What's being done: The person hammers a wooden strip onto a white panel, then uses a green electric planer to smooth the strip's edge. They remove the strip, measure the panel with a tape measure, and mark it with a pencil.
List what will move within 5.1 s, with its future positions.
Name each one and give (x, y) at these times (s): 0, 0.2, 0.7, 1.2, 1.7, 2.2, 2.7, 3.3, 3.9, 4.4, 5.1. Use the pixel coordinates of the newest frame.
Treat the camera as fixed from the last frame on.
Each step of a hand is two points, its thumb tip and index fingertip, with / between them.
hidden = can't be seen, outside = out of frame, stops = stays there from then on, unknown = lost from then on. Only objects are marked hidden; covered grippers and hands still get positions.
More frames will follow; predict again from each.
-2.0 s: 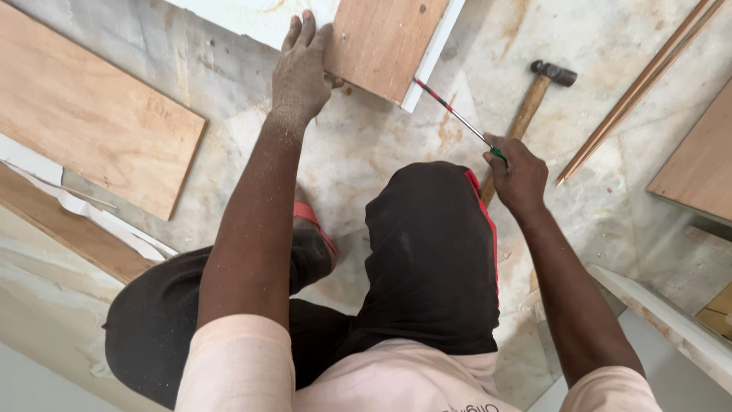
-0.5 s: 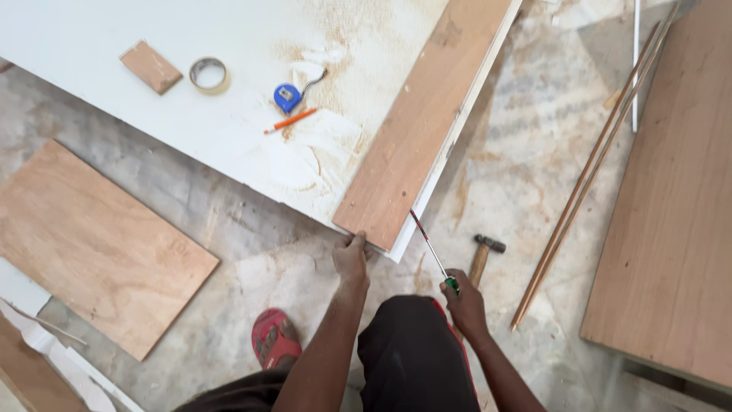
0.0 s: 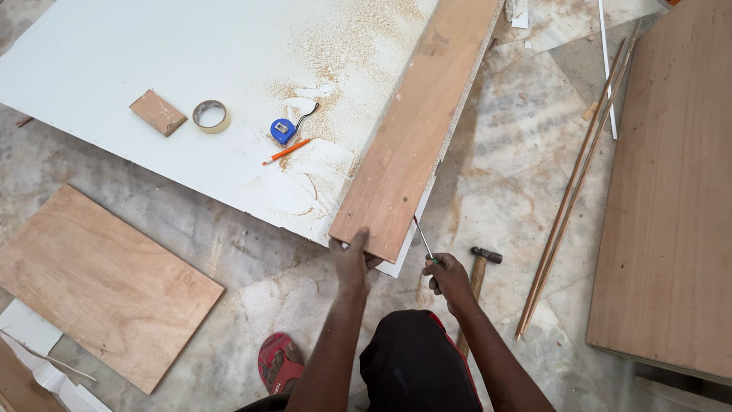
long wooden strip: (421, 120) (417, 113) (393, 98) (373, 134) (377, 101) (367, 137) (358, 153) (356, 162) stops
green-handled screwdriver: (428, 248) (441, 240) (414, 131) (367, 184) (391, 130) (413, 186) (432, 222) (457, 255) (472, 288) stops
left hand: (363, 231)/(350, 227) (350, 207)/(346, 202) (309, 191)/(314, 186) (282, 262)/(282, 251) (301, 194)/(301, 186) (302, 219)/(308, 225) (296, 224)/(306, 237) (260, 260)/(265, 234) (232, 350)/(231, 327) outside (158, 388)/(129, 360)
right hand: (429, 263)/(428, 260) (437, 253)/(436, 249) (385, 151)/(399, 154) (347, 218)/(360, 214) (369, 157)/(378, 153) (403, 216)/(409, 211) (422, 247)/(428, 243) (466, 278)/(472, 270) (460, 325)/(478, 327) (455, 324)/(474, 314) (458, 316)/(474, 311)

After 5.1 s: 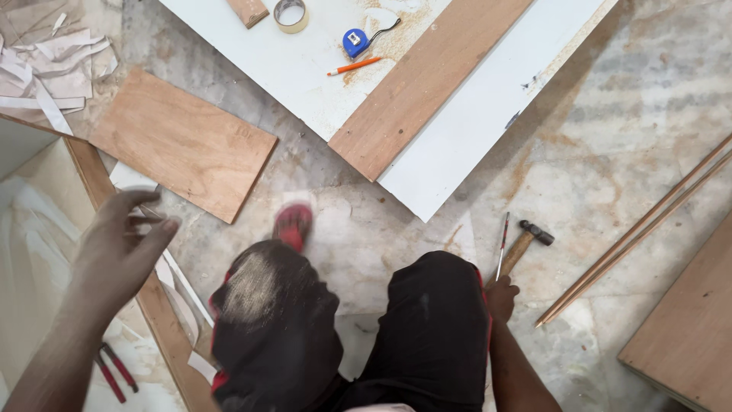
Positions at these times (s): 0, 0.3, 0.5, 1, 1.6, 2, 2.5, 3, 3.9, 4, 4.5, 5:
long wooden strip: (432, 80) (432, 80) (432, 80) (432, 80) (432, 80) (432, 80) (425, 79) (359, 76) stops
green-handled screwdriver: (501, 257) (501, 261) (501, 248) (502, 265) (409, 120) (311, 48) stops
blue tape measure: (356, 42) (356, 42) (356, 42) (356, 42) (357, 36) (305, 31) (311, 13) (403, 141) (400, 162) (392, 158) (386, 154) (381, 150)
left hand: (179, 230)/(163, 201) (231, 192)/(199, 149) (283, 266)/(281, 230) (251, 212)/(274, 204) (347, 55)/(366, 47) (311, 45)/(308, 21) (320, 27)/(312, 8) (390, 156)/(407, 136) (396, 163)/(401, 154) (391, 157)/(394, 149) (385, 153)/(386, 151) (379, 148)/(387, 146)
right hand: (483, 281)/(502, 282) (488, 284)/(498, 289) (489, 274)/(495, 279) (492, 287)/(502, 285) (399, 149)/(407, 154) (382, 133)/(398, 125) (381, 173)/(392, 169) (378, 169)/(383, 164) (451, 202)/(452, 208) (452, 206)/(452, 210) (449, 202)/(448, 208) (436, 148)/(441, 145)

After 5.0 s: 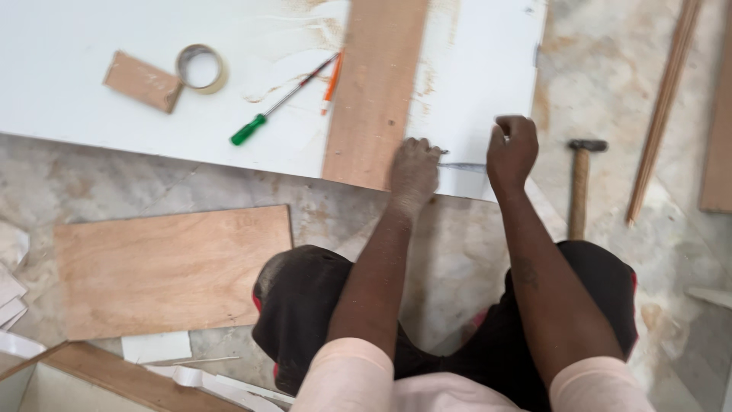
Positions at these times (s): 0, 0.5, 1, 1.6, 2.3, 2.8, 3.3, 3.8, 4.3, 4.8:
orange pencil: (332, 82) (339, 65) (455, 72) (536, 170) (536, 174) (535, 156) (487, 181) stops
right hand: (492, 129)/(497, 124) (322, 102)/(327, 104) (438, 86)/(447, 66) (517, 170)/(523, 167) (516, 177)/(520, 176) (568, 150)/(537, 158) (479, 175)/(478, 174) (464, 176)/(468, 176) stops

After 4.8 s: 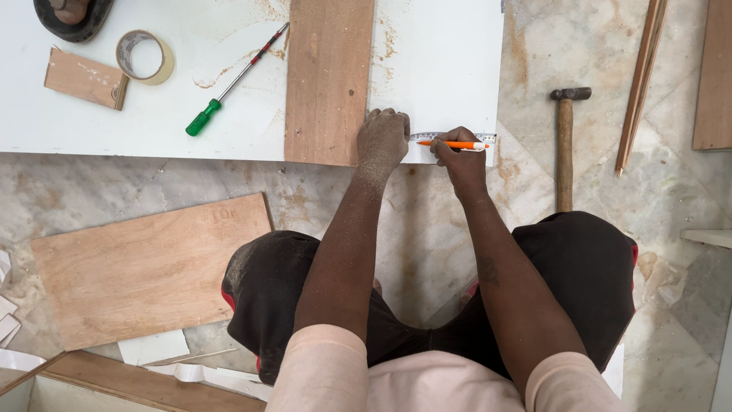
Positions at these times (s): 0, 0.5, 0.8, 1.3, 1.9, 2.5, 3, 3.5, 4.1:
orange pencil: (454, 144) (455, 143) (454, 143) (455, 143) (536, 128) (504, 149) (502, 146) stops
right hand: (434, 142)/(438, 143) (434, 141)/(438, 142) (434, 141)/(437, 142) (434, 142)/(437, 142) (517, 112)/(514, 107) (487, 138)/(492, 141) stops

